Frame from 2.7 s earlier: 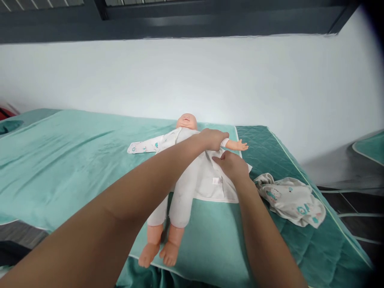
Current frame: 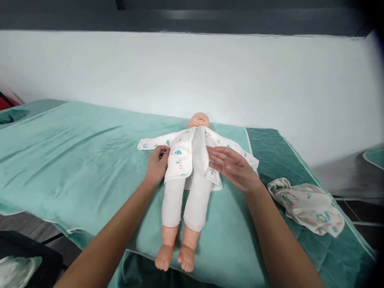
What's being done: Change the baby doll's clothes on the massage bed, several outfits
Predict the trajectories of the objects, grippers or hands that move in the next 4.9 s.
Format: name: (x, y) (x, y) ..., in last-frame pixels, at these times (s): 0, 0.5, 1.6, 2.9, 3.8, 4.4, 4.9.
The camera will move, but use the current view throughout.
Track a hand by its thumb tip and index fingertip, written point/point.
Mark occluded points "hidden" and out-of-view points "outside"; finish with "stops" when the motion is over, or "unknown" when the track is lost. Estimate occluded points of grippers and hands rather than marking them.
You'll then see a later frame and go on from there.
left hand: (170, 151)/(171, 150) (168, 158)/(171, 157) (173, 156)/(177, 149) (159, 181)/(162, 182) (160, 175)/(163, 180) (161, 173)/(163, 177) (160, 172)/(162, 177)
right hand: (226, 166)/(214, 151) (200, 181)/(203, 156) (218, 174)/(216, 167) (224, 195)/(223, 193) (251, 157)/(259, 157) (257, 153)/(258, 149) (261, 161)/(261, 151)

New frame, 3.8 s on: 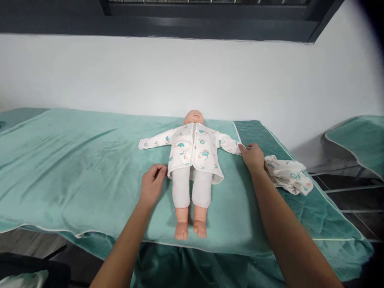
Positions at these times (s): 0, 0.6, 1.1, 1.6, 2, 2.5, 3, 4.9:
white printed baby shirt: (194, 149) (194, 148) (194, 148) (194, 149) (194, 149) (194, 148) (194, 148) (196, 140)
left hand: (165, 168)/(168, 172) (165, 166)/(167, 170) (164, 166)/(166, 170) (164, 165)/(166, 169) (164, 164)/(166, 167) (171, 170)/(173, 170) (163, 153)/(167, 154) (156, 135)/(150, 133)
right hand: (241, 145)/(247, 145) (245, 141)/(246, 138) (249, 147)/(249, 139) (250, 151)/(251, 144) (237, 146)/(236, 144) (215, 143)/(215, 154) (218, 145)/(219, 149) (228, 136)/(227, 133)

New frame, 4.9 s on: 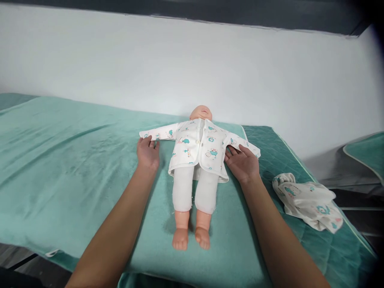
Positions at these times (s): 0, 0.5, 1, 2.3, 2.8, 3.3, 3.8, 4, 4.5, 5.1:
left hand: (152, 138)/(145, 134) (149, 141)/(144, 140) (154, 141)/(147, 132) (191, 155)/(193, 156) (158, 138)/(157, 139) (175, 143)/(175, 141) (168, 145)/(170, 141) (171, 149)/(173, 140) (173, 151)/(176, 138) (180, 220)/(187, 207)
right hand: (238, 146)/(238, 142) (245, 146)/(243, 142) (265, 157)/(274, 152) (212, 163)/(212, 162) (238, 153)/(240, 148) (241, 160)/(238, 156) (225, 158)/(225, 152) (236, 160)/(233, 151) (230, 157)/(233, 143) (307, 210)/(303, 195)

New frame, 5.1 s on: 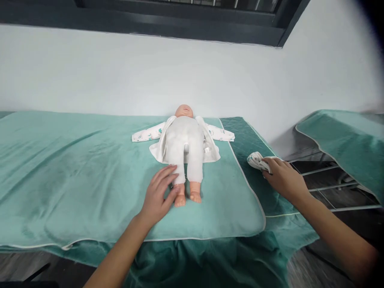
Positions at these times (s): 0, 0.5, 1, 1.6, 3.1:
white printed baby pants: (264, 164) (247, 172) (255, 175) (262, 237) hidden
left hand: (177, 189)/(181, 177) (196, 199)/(200, 191) (199, 199)/(203, 186) (261, 228)/(253, 168) unknown
right hand: (264, 170)/(262, 161) (249, 160)/(246, 155) (241, 184)/(235, 172) (249, 148)/(255, 146) unknown

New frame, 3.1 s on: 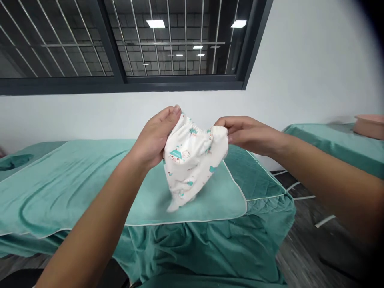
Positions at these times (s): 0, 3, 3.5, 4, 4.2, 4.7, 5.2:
white printed baby pants: (192, 158) (177, 188) (177, 190) (181, 179) (187, 173) (184, 174) (188, 172)
left hand: (181, 105)/(180, 123) (185, 168)/(186, 171) (188, 169)/(190, 172) (190, 158)/(189, 163) (193, 154)/(191, 160) (194, 164)/(190, 168) (196, 158)/(199, 158)

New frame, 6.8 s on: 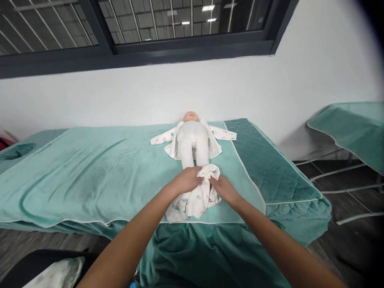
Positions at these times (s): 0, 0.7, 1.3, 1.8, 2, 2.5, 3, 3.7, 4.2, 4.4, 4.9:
white printed baby pants: (196, 195) (196, 172) (196, 160) (194, 159) (192, 157) (193, 157) (192, 157) (193, 157) (193, 158) (195, 162) (203, 173)
left hand: (205, 178)/(208, 175) (201, 153)/(200, 146) (192, 137)/(192, 131) (182, 136)/(183, 134) (183, 138)/(183, 134) (192, 145)/(192, 139) (185, 136)/(187, 141) (186, 137)/(189, 141) (189, 143)/(190, 144) (188, 150)/(190, 152) (191, 168)/(195, 169)
right hand: (207, 175)/(204, 173) (212, 153)/(210, 148) (206, 141)/(209, 143) (205, 145)/(206, 140) (195, 139)/(195, 137) (193, 131)/(197, 137) (189, 141)/(188, 140) (190, 143)/(188, 141) (189, 143)/(192, 145) (189, 151)/(190, 150) (193, 163)/(193, 159)

